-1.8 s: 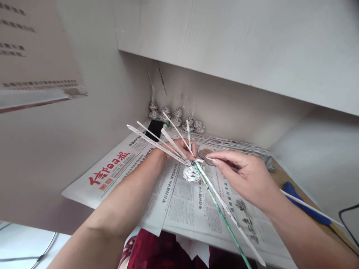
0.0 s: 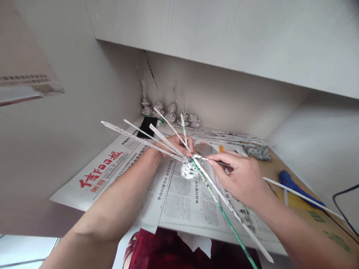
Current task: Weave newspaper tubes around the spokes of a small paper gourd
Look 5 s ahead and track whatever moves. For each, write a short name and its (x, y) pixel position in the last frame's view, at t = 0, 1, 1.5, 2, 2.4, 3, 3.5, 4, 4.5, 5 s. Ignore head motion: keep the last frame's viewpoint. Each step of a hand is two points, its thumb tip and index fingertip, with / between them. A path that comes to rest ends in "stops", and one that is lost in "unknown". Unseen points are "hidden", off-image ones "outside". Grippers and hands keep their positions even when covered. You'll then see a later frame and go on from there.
long white newspaper tube: (269, 181) (267, 180) (267, 181) (269, 187) (268, 186) (270, 187) (270, 188) (270, 189) (270, 193) (266, 190)
left hand: (192, 157)/(190, 152) (192, 159)/(191, 154) (193, 159)/(191, 155) (196, 160)/(193, 157) (197, 161)/(198, 158) (201, 164)/(200, 160) (201, 165)/(201, 162) (202, 166)/(201, 163) (201, 166)/(201, 161) (195, 162)/(195, 158)
right hand: (213, 161)/(206, 161) (211, 161)/(204, 161) (210, 161)/(203, 161) (215, 165)/(212, 167) (215, 166)/(211, 167) (213, 166)/(210, 168) (213, 166)/(209, 168) (211, 166)/(207, 168) (206, 167)/(204, 165) (202, 163)/(200, 164)

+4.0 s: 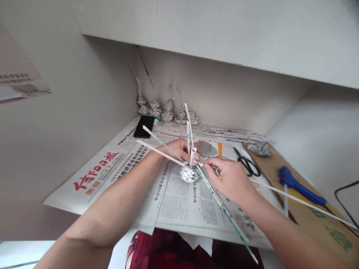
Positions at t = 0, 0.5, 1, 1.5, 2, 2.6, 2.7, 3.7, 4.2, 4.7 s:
woven newspaper gourd with spokes: (188, 173) (188, 171) (183, 168) (183, 169) (182, 170) (182, 170) (182, 170) (184, 170) stops
long white newspaper tube: (269, 188) (270, 191) (265, 188) (265, 190) (266, 191) (268, 190) (268, 188) (260, 181) (263, 182) (279, 191)
left hand: (199, 165)/(199, 162) (198, 165)/(198, 160) (192, 161)/(192, 156) (192, 163)/(192, 159) stops
right hand: (209, 165)/(205, 167) (203, 166)/(202, 163) (199, 162)/(197, 162) (196, 160)/(196, 163) (194, 157)/(193, 161) (197, 161)/(196, 163) (197, 161)/(196, 164) unknown

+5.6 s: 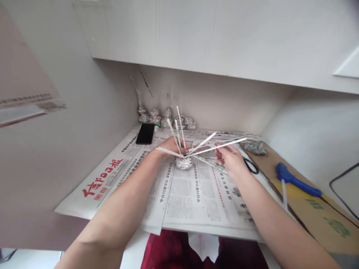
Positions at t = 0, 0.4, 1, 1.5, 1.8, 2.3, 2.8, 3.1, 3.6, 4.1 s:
woven newspaper gourd with spokes: (183, 162) (186, 161) (196, 168) (198, 170) (197, 170) (197, 171) (197, 172) (197, 172) (193, 166) (191, 162)
long white newspaper tube: (220, 169) hidden hidden hidden (214, 172) (232, 140) (245, 129) (259, 125) (255, 134) (252, 155)
left hand: (189, 153)/(190, 150) (191, 151)/(192, 149) (201, 158)/(202, 157) (203, 160)/(202, 158) (203, 160)/(203, 157) (205, 162)/(205, 160) (207, 163)/(206, 162) (206, 164)/(204, 160) (200, 157)/(195, 156) (195, 151)/(190, 150)
right hand: (214, 144)/(216, 146) (196, 159)/(195, 160) (203, 157)/(203, 159) (203, 158)/(205, 157) (205, 155)/(205, 156) (207, 152)/(208, 157) (212, 147)/(209, 153) (211, 149)/(207, 152) (209, 154)/(209, 150) (207, 153)/(204, 154)

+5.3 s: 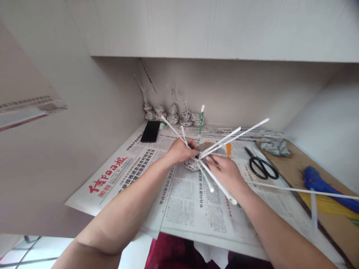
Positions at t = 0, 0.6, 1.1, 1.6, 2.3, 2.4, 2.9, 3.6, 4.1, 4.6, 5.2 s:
long white newspaper tube: (280, 188) (279, 189) (275, 187) (272, 188) (275, 187) (275, 187) (278, 186) stops
left hand: (199, 153)/(198, 151) (200, 152)/(197, 151) (200, 152)/(198, 149) (198, 152)/(198, 147) (201, 155)/(202, 147) (201, 162)/(206, 147) (201, 161)/(206, 149) (203, 154)/(202, 152) (204, 154)/(205, 151) (204, 154)/(204, 153) (207, 157)/(206, 153)
right hand: (207, 158)/(206, 164) (199, 150)/(201, 150) (203, 148)/(204, 148) (200, 151)/(202, 153) (202, 152)/(202, 150) (203, 152)/(203, 150) (203, 154)/(203, 152) (204, 152)/(203, 151) (212, 139)/(214, 145) (208, 144)/(212, 146) (207, 145)/(210, 145)

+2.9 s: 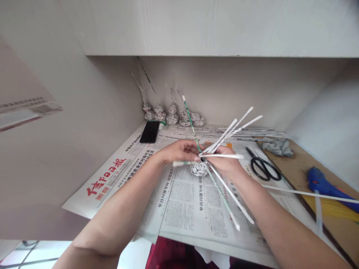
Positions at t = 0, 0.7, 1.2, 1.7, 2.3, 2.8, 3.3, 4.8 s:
long white newspaper tube: (280, 189) (282, 189) (283, 189) (281, 190) (283, 190) (262, 154) (258, 153) (278, 127)
left hand: (201, 162)/(206, 150) (202, 155)/(202, 153) (203, 155)/(205, 152) (204, 155)/(204, 154) (207, 158)/(206, 154) (198, 147)/(195, 149) (199, 149)/(194, 150) (201, 146)/(195, 147)
right hand: (202, 154)/(202, 152) (204, 153)/(203, 152) (212, 140)/(214, 145) (208, 145)/(212, 147) (206, 146)/(210, 146) (208, 142)/(208, 146) (207, 154)/(206, 154) (200, 151)/(204, 153)

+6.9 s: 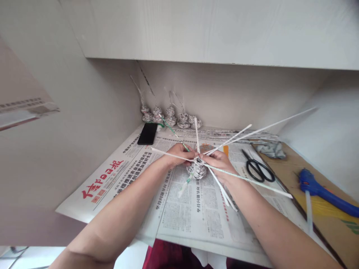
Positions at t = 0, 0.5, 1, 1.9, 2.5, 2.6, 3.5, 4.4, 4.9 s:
long white newspaper tube: (264, 129) (256, 125) (246, 123) (244, 114) (252, 112) (251, 111) (275, 116) (276, 124) (278, 125)
right hand: (198, 155)/(200, 156) (198, 158)/(199, 157) (196, 158)/(196, 158) (199, 153)/(203, 158) (200, 161)/(201, 162) (201, 163)/(201, 162) (198, 159)/(200, 161) (201, 154)/(205, 161) (199, 153)/(205, 158)

